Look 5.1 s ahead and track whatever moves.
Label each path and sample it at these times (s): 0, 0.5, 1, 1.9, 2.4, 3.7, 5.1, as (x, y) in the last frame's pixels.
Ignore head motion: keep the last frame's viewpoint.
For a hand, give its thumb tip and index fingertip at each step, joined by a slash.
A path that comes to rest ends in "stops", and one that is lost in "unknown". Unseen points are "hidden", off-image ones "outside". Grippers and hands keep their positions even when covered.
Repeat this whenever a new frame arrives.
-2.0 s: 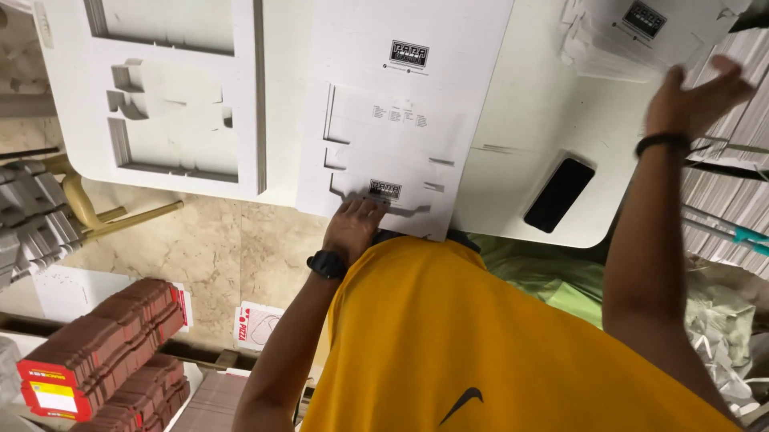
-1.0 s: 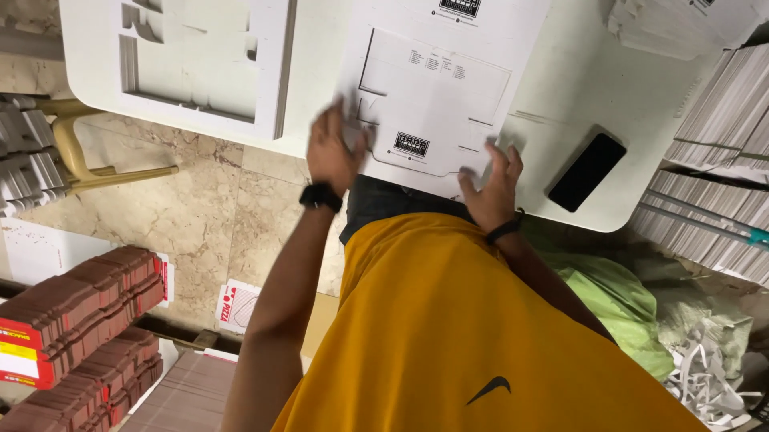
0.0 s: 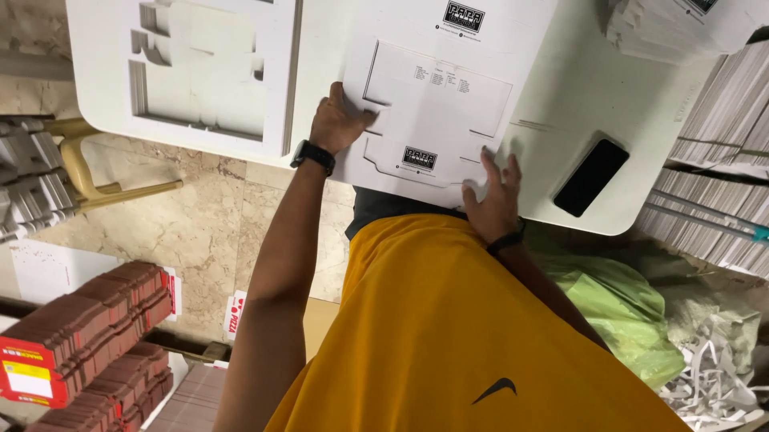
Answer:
stack of white die-cut cardboard sheets: (451, 42) (451, 34) (456, 35) (442, 42) (428, 58) (428, 76) (431, 57)
white printed box blanks: (433, 114) (431, 105) (439, 107) (429, 110) (410, 128) (407, 135) (408, 121)
left hand: (370, 116)/(348, 94) (383, 88)/(361, 89) (379, 100)/(366, 101) (358, 151)/(344, 127) (335, 174)/(320, 165) (341, 168)/(292, 167) (352, 158)/(325, 163)
right hand: (468, 188)/(485, 153) (383, 102)/(386, 122) (380, 100)/(384, 113) (387, 153)/(396, 173) (413, 152)/(422, 169) (389, 189)/(388, 120) (348, 157)/(367, 174)

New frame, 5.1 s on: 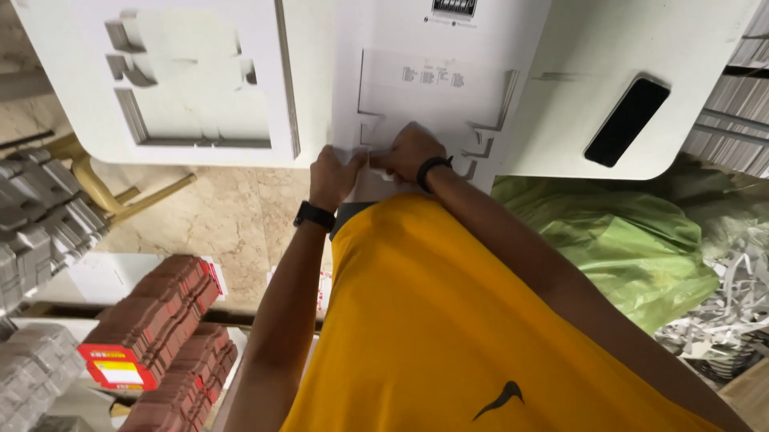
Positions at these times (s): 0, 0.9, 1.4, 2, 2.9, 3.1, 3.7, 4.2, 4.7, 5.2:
stack of white die-cut cardboard sheets: (442, 36) (434, 37) (426, 37) (426, 35) (431, 41) (433, 43) (432, 43) (435, 37) (430, 41) (437, 45)
left hand: (368, 153)/(340, 160) (358, 141)/(350, 144) (347, 118)/(334, 128) (346, 130)/(345, 134) (372, 126)/(346, 114) (365, 119)/(347, 117) (363, 121)/(341, 130) (372, 110)/(335, 114) (377, 114)/(339, 119) (364, 106)/(331, 118)
right hand: (368, 164)/(390, 177) (367, 164)/(385, 175) (360, 154)/(376, 170) (396, 176)/(405, 175) (372, 134)/(379, 155) (352, 132)/(379, 156) (366, 131)/(382, 153) (358, 122)/(382, 153) (351, 123)/(383, 153) (352, 128)/(385, 154)

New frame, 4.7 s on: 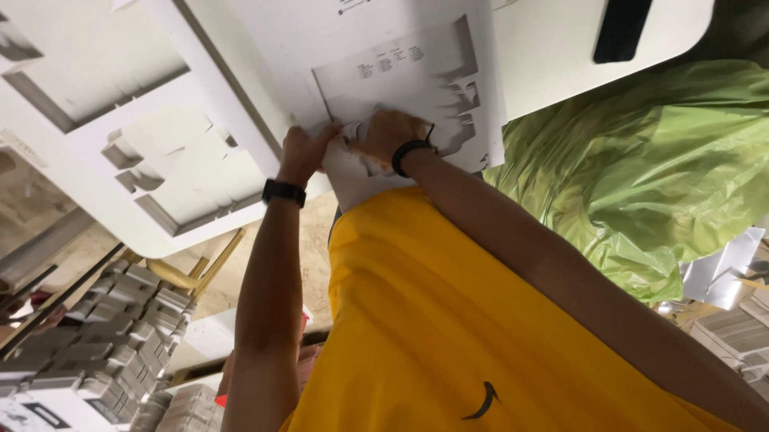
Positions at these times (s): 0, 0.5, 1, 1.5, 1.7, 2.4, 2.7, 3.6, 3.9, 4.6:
stack of white die-cut cardboard sheets: (379, 30) (387, 30) (389, 35) (391, 41) (389, 43) (387, 37) (387, 35) (393, 34) (401, 37) (392, 34)
left hand: (358, 126)/(328, 144) (344, 123)/(320, 146) (356, 144)/(316, 138) (348, 141)/(315, 139) (341, 136)/(315, 138) (349, 121)/(311, 119) (347, 118)/(334, 117) (344, 118)/(330, 127) (348, 116)/(339, 128) (347, 121)/(328, 139)
right hand: (338, 144)/(381, 157) (340, 149)/(382, 159) (347, 151)/(380, 159) (353, 153)/(378, 165) (352, 154)/(378, 164) (350, 115)/(363, 150) (342, 113)/(363, 146) (363, 138)/(375, 153) (363, 134)/(373, 146) (360, 150)/(384, 158)

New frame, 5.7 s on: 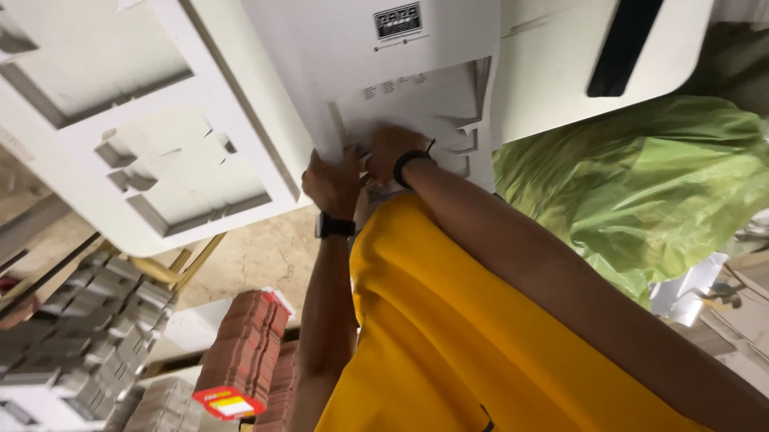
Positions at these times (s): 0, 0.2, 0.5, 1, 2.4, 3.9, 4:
stack of white die-cut cardboard sheets: (396, 54) (395, 52) (395, 58) (388, 50) (391, 61) (378, 50) (378, 53)
white printed box blanks: (411, 130) (409, 128) (412, 131) (404, 129) (402, 133) (395, 135) (394, 130)
left hand: (350, 153)/(339, 159) (347, 146)/(335, 152) (347, 155)/(335, 159) (344, 146)/(329, 147) (379, 233)/(343, 173) (464, 107)/(395, 53) (465, 102)/(388, 50)
right hand: (372, 167)/(380, 167) (368, 161)/(377, 166) (369, 161)/(379, 162) (355, 166)/(373, 174) (450, 195)/(462, 141) (468, 132)/(467, 134) (467, 134)/(486, 151)

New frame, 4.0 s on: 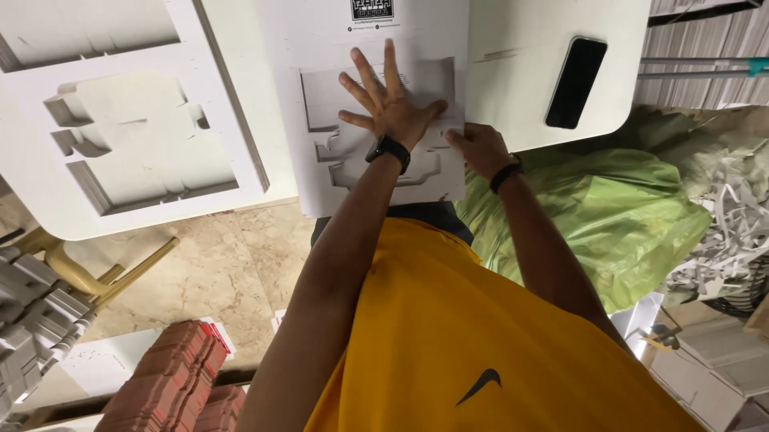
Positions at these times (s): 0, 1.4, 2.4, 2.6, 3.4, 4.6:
left hand: (447, 107)/(382, 43) (454, 102)/(376, 38) (453, 135)/(392, 61) (451, 143)/(398, 66) (447, 142)/(398, 62) (443, 134)/(400, 61)
right hand: (447, 134)/(464, 152) (449, 108)/(461, 112) (456, 126)/(462, 121) (456, 128)/(459, 121) (458, 124)/(457, 128) (436, 121)/(468, 136)

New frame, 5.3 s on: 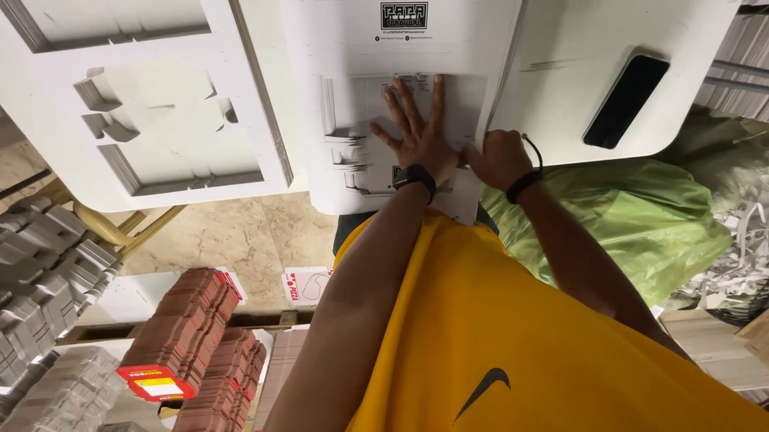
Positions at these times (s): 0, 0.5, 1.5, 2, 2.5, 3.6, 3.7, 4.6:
stack of white die-cut cardboard sheets: (402, 54) (401, 51) (412, 44) (407, 56) (414, 55) (427, 66) (429, 65) (503, 101)
white printed box blanks: (402, 132) (402, 131) (409, 131) (408, 136) (405, 123) outside outside outside
left hand: (457, 155)/(435, 78) (463, 151)/(435, 78) (463, 148)/(433, 74) (410, 226)/(416, 202) (418, 221)/(423, 204) (408, 233)/(426, 210) (412, 235)/(438, 209) (491, 239)/(491, 202)
right hand: (463, 147)/(487, 162) (461, 145)/(496, 159) (477, 130)/(479, 147) (489, 135)/(469, 138) (434, 195)/(425, 188) outside outside (649, 56)/(641, 59)

